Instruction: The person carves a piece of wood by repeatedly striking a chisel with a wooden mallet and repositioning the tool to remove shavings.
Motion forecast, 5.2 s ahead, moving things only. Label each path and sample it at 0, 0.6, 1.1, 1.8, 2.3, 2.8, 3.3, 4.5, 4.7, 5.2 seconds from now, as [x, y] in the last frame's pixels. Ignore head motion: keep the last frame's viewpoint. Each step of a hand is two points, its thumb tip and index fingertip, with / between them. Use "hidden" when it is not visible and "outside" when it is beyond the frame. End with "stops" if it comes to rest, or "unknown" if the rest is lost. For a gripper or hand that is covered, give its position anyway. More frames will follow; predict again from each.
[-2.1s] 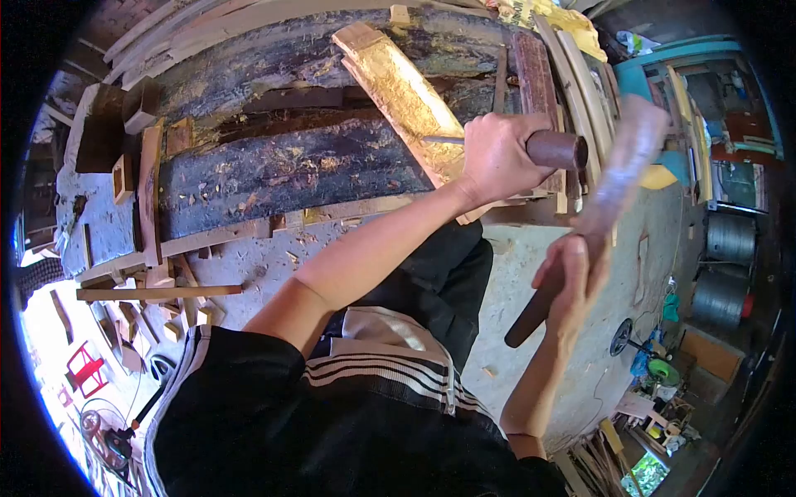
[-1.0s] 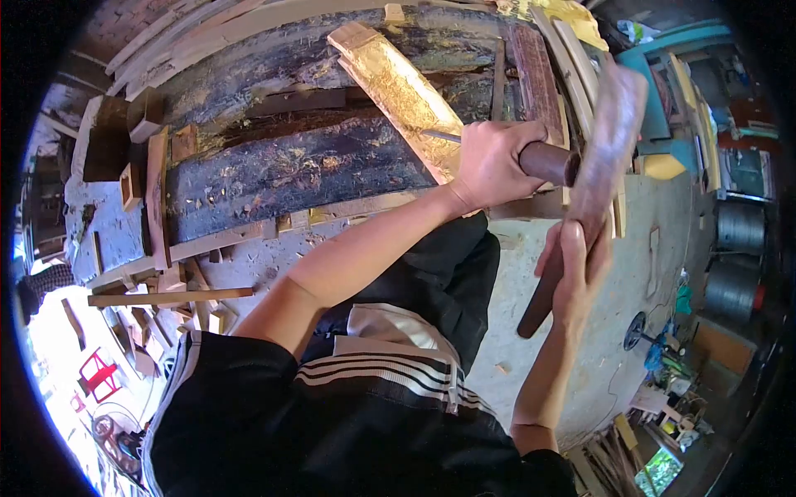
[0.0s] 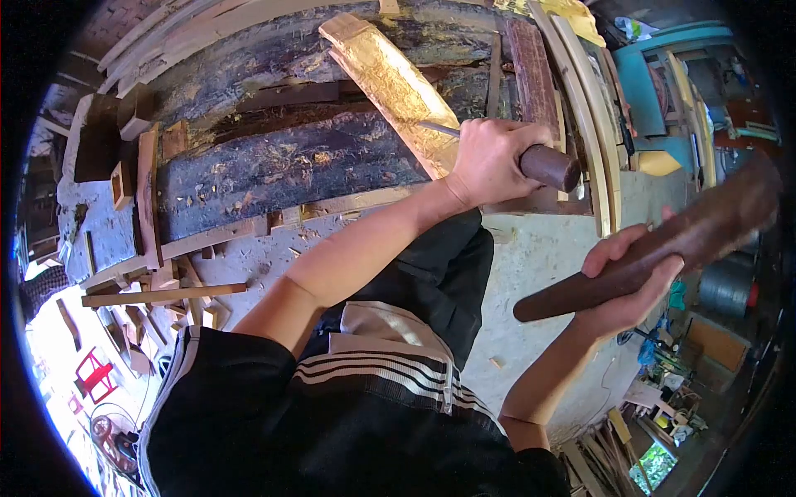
chisel with dark wooden handle: [531, 162] [521, 157] [522, 145] [459, 30] [499, 84] [527, 162] [529, 161] [520, 114] [526, 121] [529, 147]
flat wooden mallet: [659, 252] [581, 211] [628, 233] [581, 202] [647, 238] [572, 189] [575, 222] [585, 221] [639, 237] [581, 186]
left hand: [542, 172]/[543, 149] [534, 167]/[531, 146] [534, 153]/[530, 138] [494, 47]/[486, 38] [531, 96]/[508, 73] [537, 171]/[540, 148] [527, 170]/[536, 149] [545, 129]/[533, 104] [547, 131]/[533, 109] [542, 160]/[542, 141]
right hand: [680, 267]/[658, 205] [560, 228]/[569, 218] [612, 246]/[618, 208] [547, 229]/[571, 218] [611, 248]/[625, 207] [544, 226]/[569, 207] [546, 250]/[563, 238] [567, 238]/[575, 214] [609, 237]/[614, 202] [546, 216]/[568, 202]

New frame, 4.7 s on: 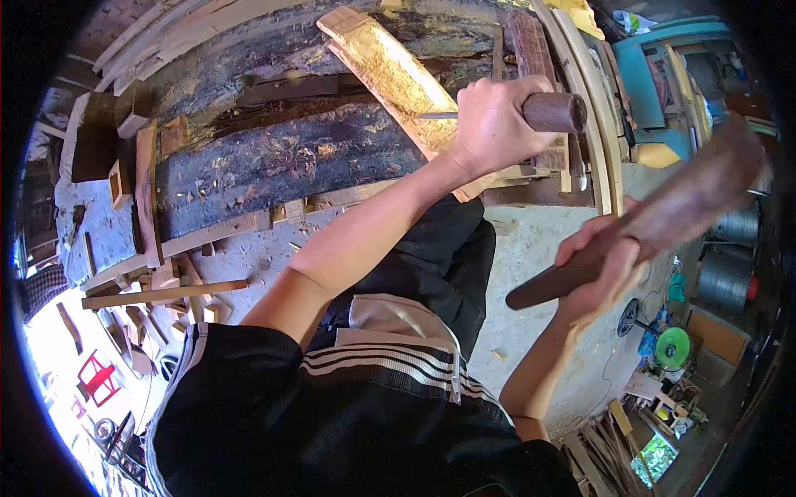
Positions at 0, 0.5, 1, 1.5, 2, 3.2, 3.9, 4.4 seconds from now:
chisel with dark wooden handle: [534, 112] [537, 137] [516, 86] [539, 142] [481, 29] [539, 137] [521, 124] [475, 34]
flat wooden mallet: [647, 226] [589, 176] [604, 210] [616, 203] [593, 201] [589, 192] [603, 183] [581, 191]
left hand: [554, 121]/[540, 100] [549, 151]/[549, 132] [543, 100]/[530, 73] [545, 146]/[539, 130] [526, 42]/[506, 40] [548, 150]/[545, 124] [540, 133]/[535, 113] [521, 44]/[506, 37]
right hand: [618, 227]/[621, 193] [556, 205]/[576, 192] [586, 223]/[588, 204] [593, 217]/[602, 194] [575, 218]/[578, 200] [568, 214]/[577, 188] [562, 207]/[580, 180] [558, 211]/[564, 195]

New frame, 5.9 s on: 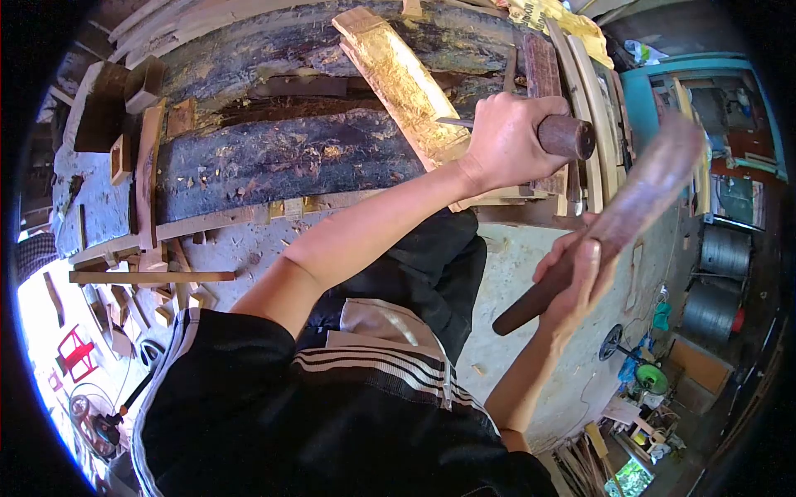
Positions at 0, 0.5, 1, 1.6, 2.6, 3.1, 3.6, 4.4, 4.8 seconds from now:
chisel with dark wooden handle: [549, 133] [540, 114] [532, 107] [525, 120] [531, 136] [531, 153] [538, 136] [535, 129] [526, 123]
flat wooden mallet: [612, 229] [646, 216] [594, 155] [586, 170] [589, 160] [590, 198] [645, 231] [578, 205] [576, 181]
left hand: [565, 143]/[558, 120] [562, 125]/[549, 106] [562, 114]/[546, 102] [543, 127]/[540, 109] [547, 141]/[543, 122] [547, 156]/[544, 138] [551, 147]/[545, 126] [549, 143]/[545, 116] [549, 140]/[541, 115]
right hand: [594, 238]/[593, 216] [629, 219]/[621, 187] [572, 182]/[595, 155] [556, 194]/[586, 174] [576, 200]/[596, 165] [557, 216]/[578, 193] [617, 240]/[627, 203] [553, 225]/[568, 205] [540, 212]/[574, 182]

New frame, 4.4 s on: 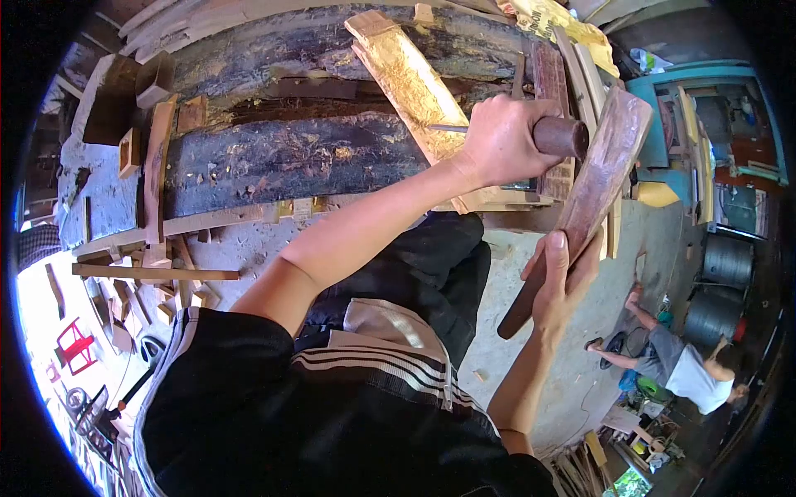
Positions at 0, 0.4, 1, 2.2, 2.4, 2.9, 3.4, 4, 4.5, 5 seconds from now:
chisel with dark wooden handle: [544, 135] [535, 129] [534, 175] [531, 164] [525, 150] [529, 171] [544, 193] [531, 140] [529, 149] [409, 14]
flat wooden mallet: [585, 209] [583, 186] [590, 221] [582, 223] [640, 250] [581, 206] [590, 228] [626, 243] [608, 198] [565, 222]
left hand: [557, 148]/[553, 123] [557, 146]/[549, 122] [545, 188]/[548, 166] [547, 171]/[537, 152] [546, 165]/[535, 145] [540, 180]/[538, 162] [550, 204]/[550, 182] [551, 159]/[542, 133] [553, 164]/[545, 140] [449, 4]/[441, 23]
right hand: [560, 227]/[575, 209] [547, 215]/[580, 187] [550, 245]/[573, 229] [544, 248]/[561, 234] [596, 259]/[620, 225] [543, 241]/[565, 213] [560, 249]/[576, 225] [595, 256]/[599, 227] [553, 232]/[584, 202] [545, 239]/[546, 234]

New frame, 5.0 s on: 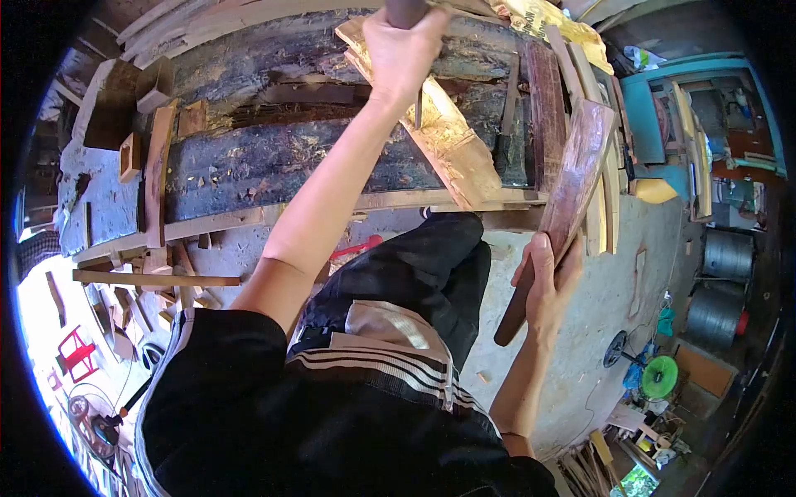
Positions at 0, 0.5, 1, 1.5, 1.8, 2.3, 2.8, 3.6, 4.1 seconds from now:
chisel with dark wooden handle: [405, 16] [522, 93] [539, 149] [562, 179] [551, 149] [543, 145] [541, 130] [541, 146] [542, 130]
flat wooden mallet: [563, 214] [582, 214] [625, 215] [606, 229] [617, 221] [637, 222] [580, 205] [586, 203] [612, 214]
left hand: [444, 6]/[436, 24] [550, 105]/[542, 83] [549, 158]/[547, 140] [556, 191]/[564, 164] [555, 161]/[557, 137] [553, 155]/[550, 137] [560, 143]/[553, 119] [551, 154]/[546, 134] [555, 143]/[549, 120]
right hand: [544, 231]/[546, 227] [560, 234]/[568, 218] [588, 230]/[604, 202] [585, 241]/[585, 224] [597, 236]/[594, 218] [574, 223]/[592, 199] [554, 221]/[562, 206] [556, 217]/[566, 207] [581, 228]/[591, 205]

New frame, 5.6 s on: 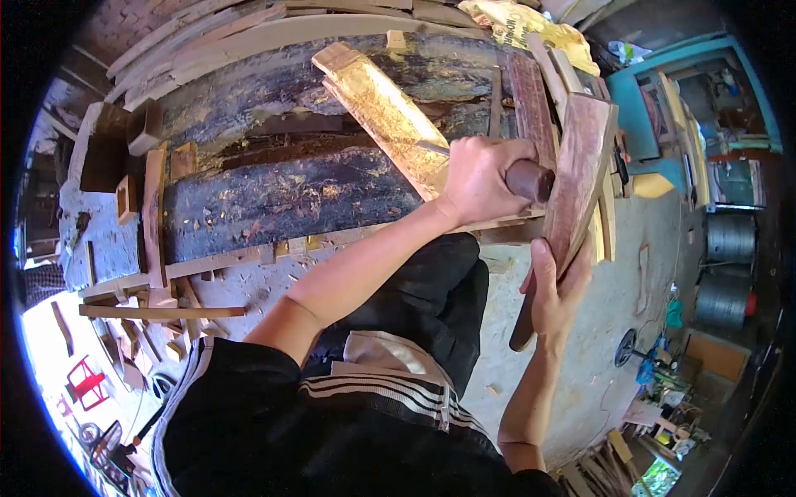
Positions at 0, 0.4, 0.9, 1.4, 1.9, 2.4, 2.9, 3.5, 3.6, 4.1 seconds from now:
chisel with dark wooden handle: [516, 176] [415, 20] [342, 66] [330, 53] [394, 62] [421, 53] [463, 60] [479, 53] [482, 59] [402, 28]
flat wooden mallet: [568, 215] [541, 247] [517, 210] [506, 198] [500, 197] [499, 197] [598, 207] [536, 17] [554, 55] [588, 178]
curved pale carved wood piece: [391, 123] [407, 143] [412, 140] [408, 131] [413, 143] stops
left hand: [528, 182]/[525, 167] [461, 26]/[445, 37] [395, 67]/[383, 67] [359, 9]/[348, 27] [390, 31]/[379, 28] [457, 26]/[420, 19] [504, 58]/[468, 38] [516, 55]/[490, 32] [515, 62]/[491, 38] [433, 15]/outside
right hand: [537, 241]/[558, 219] [521, 258]/[531, 258] [510, 231]/[533, 199] [494, 205]/[525, 180] [488, 200]/[517, 184] [488, 200]/[517, 184] [630, 128]/[632, 91] [583, 122]/[588, 92] [591, 107]/[604, 74] [571, 159]/[603, 118]

